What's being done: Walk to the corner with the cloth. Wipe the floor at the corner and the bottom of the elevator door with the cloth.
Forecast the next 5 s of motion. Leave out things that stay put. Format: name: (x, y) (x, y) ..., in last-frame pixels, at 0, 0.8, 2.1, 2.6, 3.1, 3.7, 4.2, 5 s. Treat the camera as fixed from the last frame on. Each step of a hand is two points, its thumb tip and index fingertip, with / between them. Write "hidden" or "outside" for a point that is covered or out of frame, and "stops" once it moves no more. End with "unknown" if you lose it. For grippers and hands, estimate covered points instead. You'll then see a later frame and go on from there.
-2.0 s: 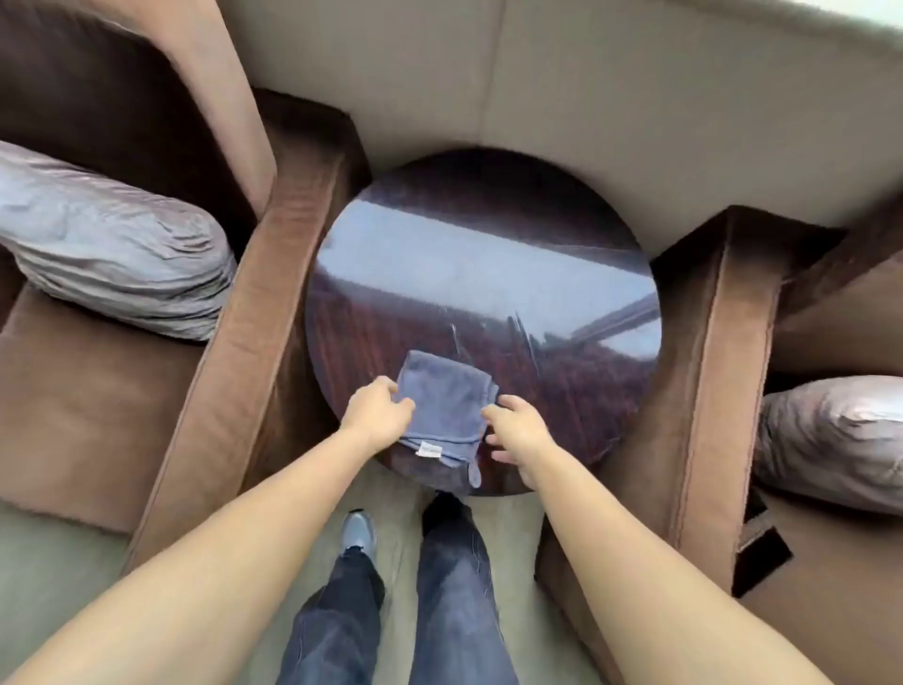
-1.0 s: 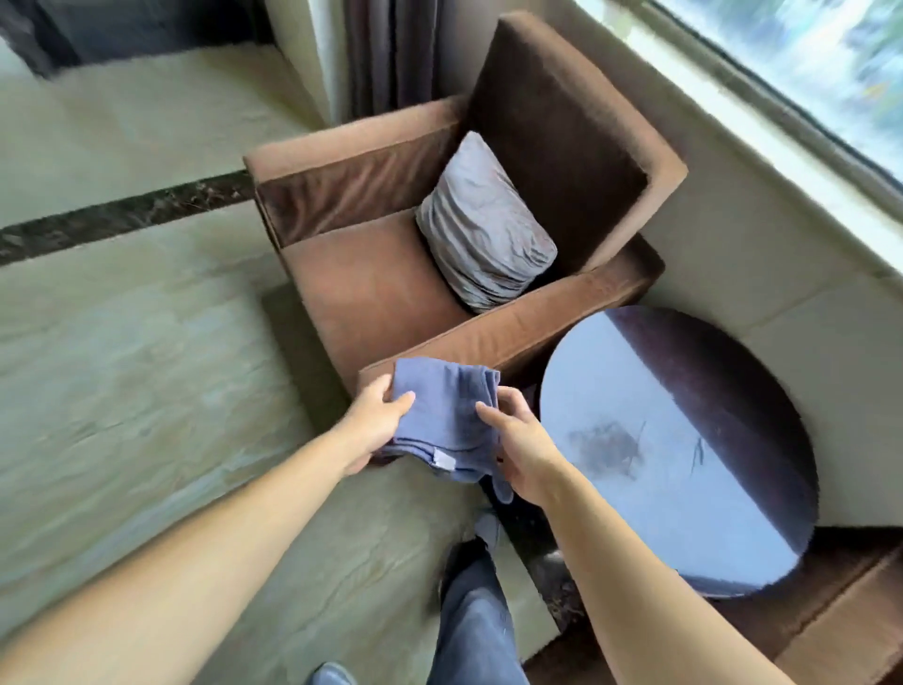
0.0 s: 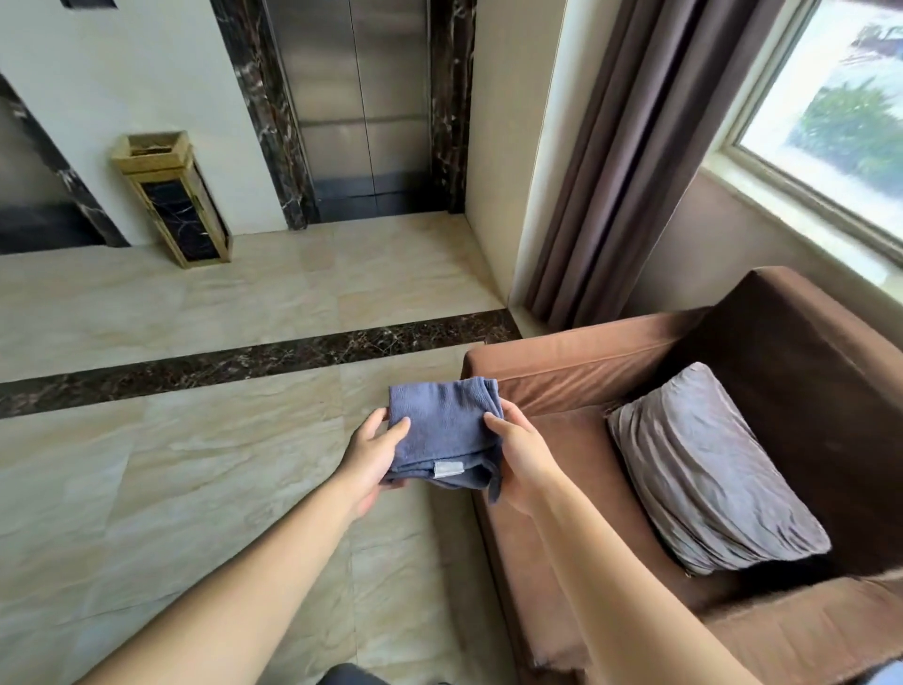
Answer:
folded blue-gray cloth: (444, 431) (443, 220) (487, 289) (488, 295) (487, 299) (482, 294) (481, 281) (471, 257)
left hand: (409, 416)/(411, 414) (427, 211)/(427, 212) (480, 293)/(482, 291) (469, 282)/(467, 276) (468, 280)/(466, 272) (464, 278)/(462, 269) (458, 264)/(452, 256) (454, 267)/(448, 259)
right hand: (487, 418)/(473, 403) (467, 216)/(462, 208) (497, 287)/(500, 287) (475, 296)/(483, 291) (474, 300)/(481, 296) (469, 294)/(474, 288) (467, 283)/(471, 277) (459, 259)/(466, 254)

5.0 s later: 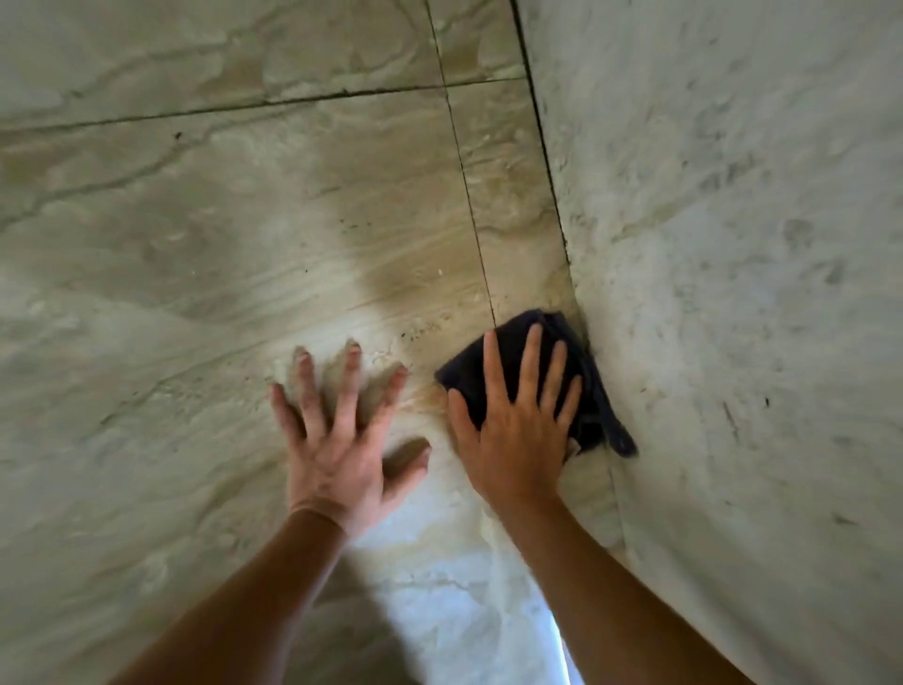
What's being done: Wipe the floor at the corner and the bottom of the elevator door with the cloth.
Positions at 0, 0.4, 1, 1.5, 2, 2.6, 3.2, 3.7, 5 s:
folded blue-gray cloth: (526, 387) (503, 198) (490, 126) (469, 136) (461, 7) outside outside outside outside
left hand: (425, 451)/(395, 368) (423, 460)/(394, 376) (379, 123)/(326, 72) (375, 115)/(321, 64) (376, 141)/(328, 102) outside outside outside outside
right hand: (458, 392)/(498, 337) (443, 190)/(474, 144) (430, 123)/(457, 76) (412, 146)/(439, 100) (407, 4)/outside outside outside outside outside

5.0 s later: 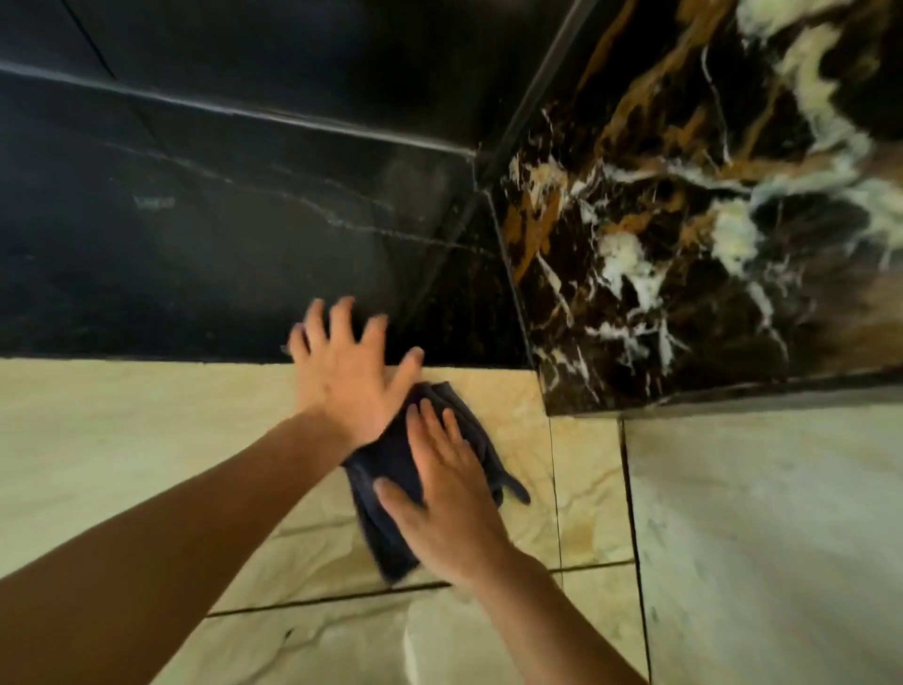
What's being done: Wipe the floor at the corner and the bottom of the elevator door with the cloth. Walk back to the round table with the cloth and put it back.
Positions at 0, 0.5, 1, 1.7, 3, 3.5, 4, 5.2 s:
folded blue-gray cloth: (423, 473) (372, 558) outside hidden hidden hidden hidden hidden
left hand: (415, 355)/(381, 328) (336, 537)/(336, 521) outside unknown
right hand: (379, 470)/(408, 398) (393, 502)/(395, 501) outside unknown

